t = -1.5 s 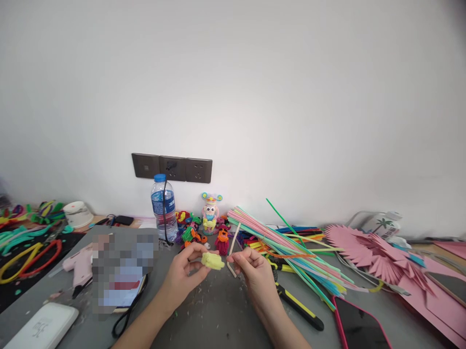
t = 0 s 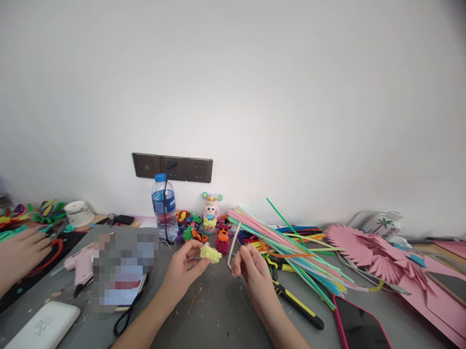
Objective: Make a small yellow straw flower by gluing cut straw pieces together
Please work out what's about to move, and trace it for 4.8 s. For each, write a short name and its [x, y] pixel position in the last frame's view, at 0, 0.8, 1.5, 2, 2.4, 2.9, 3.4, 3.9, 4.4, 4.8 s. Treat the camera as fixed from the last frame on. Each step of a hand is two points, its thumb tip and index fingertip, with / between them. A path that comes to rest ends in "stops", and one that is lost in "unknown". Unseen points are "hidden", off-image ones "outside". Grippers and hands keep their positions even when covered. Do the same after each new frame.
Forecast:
left hand: [209, 258]/[205, 252] [211, 259]/[206, 253] [212, 259]/[207, 254] [210, 258]/[209, 253] [212, 257]/[212, 254] [211, 253]/[216, 251] [214, 258]/[215, 254] [213, 258]/[215, 261] stops
right hand: [243, 245]/[241, 262] [235, 249]/[237, 250] [239, 246]/[244, 256] [243, 244]/[237, 257] [228, 259]/[226, 263] [219, 268]/[217, 258] [221, 267]/[218, 251] [218, 269]/[216, 256] stops

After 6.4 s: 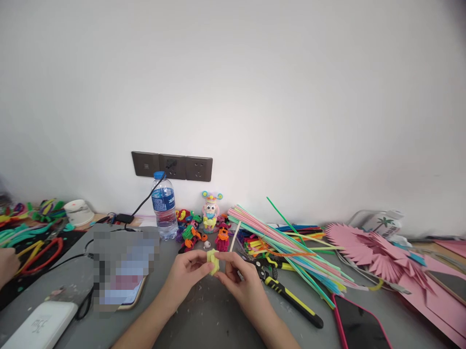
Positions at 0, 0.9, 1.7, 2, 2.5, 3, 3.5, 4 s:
left hand: [215, 264]/[214, 265] [216, 262]/[210, 268] [217, 264]/[204, 269] [217, 265]/[206, 269] [217, 265]/[205, 269] [216, 265]/[205, 271] [217, 265]/[207, 272] [216, 264]/[217, 267]

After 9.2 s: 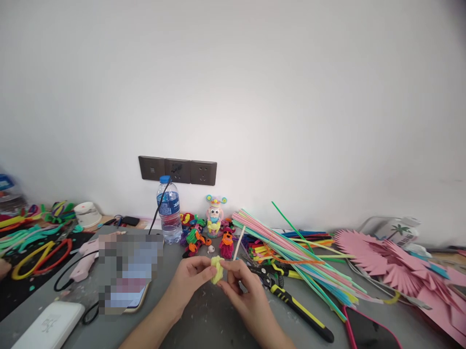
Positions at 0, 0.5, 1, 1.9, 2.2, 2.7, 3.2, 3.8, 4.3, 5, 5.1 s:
small yellow pipe-cleaner flower: [217, 269] [216, 269] [217, 270] [218, 268] [211, 257] [221, 270] [225, 266] [235, 258] [225, 269] [217, 262] [218, 262]
left hand: [218, 266]/[219, 271] [218, 267]/[217, 273] [218, 268]/[214, 276] [221, 268]/[219, 272] [213, 255]/[212, 250] [222, 269]/[213, 272] [190, 241]/[196, 223] [184, 235]/[191, 247] [222, 277]/[214, 253] [216, 263]/[216, 258] [218, 266]/[219, 262]
right hand: [219, 279]/[217, 266] [219, 279]/[216, 266] [219, 280]/[216, 269] [221, 278]/[218, 261] [221, 275]/[224, 248] [224, 269]/[221, 268] [225, 264]/[223, 259] [232, 258]/[236, 242] [225, 278]/[222, 244] [225, 269]/[221, 252] [226, 266]/[222, 254]

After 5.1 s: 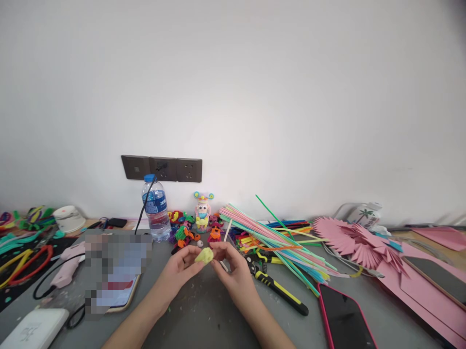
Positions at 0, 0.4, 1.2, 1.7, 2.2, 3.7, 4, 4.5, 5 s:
small yellow pipe-cleaner flower: [205, 256] [203, 258] [200, 258] [196, 253] stops
black and yellow shears: [267, 273] [267, 273] [252, 262] [262, 271] [282, 249] [224, 266] [225, 267] [227, 267] [228, 264]
left hand: [205, 259]/[206, 256] [208, 265]/[208, 258] [204, 264]/[203, 257] [203, 257]/[198, 252] [201, 255]/[197, 251] [196, 254]/[185, 258] stops
right hand: [213, 259]/[209, 248] [213, 255]/[211, 251] [253, 267]/[258, 267] [271, 283]/[274, 280] [283, 249]/[299, 274] [231, 277]/[226, 257] [232, 278]/[227, 258] [235, 277]/[228, 261] [235, 274]/[229, 260]

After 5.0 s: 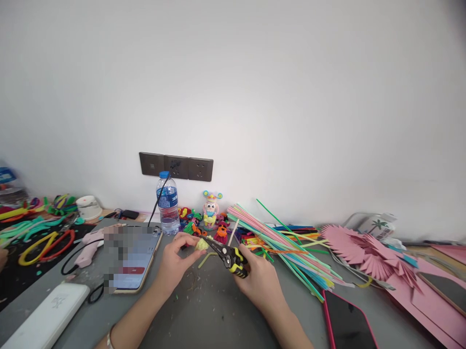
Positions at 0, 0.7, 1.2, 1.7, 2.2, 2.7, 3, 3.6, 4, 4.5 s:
left hand: [202, 248]/[196, 251] [201, 244]/[201, 239] [204, 252]/[205, 246] [203, 253]/[203, 248] [203, 251]/[203, 247] [199, 243]/[202, 239] [201, 246]/[200, 242] [200, 243]/[198, 241] [202, 244]/[195, 246] [204, 246]/[196, 250]
right hand: [240, 271]/[235, 257] [237, 269]/[234, 251] [239, 274]/[233, 256] [242, 274]/[237, 263] [243, 273]/[238, 261] [241, 272]/[234, 252] [238, 273]/[233, 255] [240, 263]/[239, 246] [239, 273]/[232, 252] [240, 272]/[234, 254]

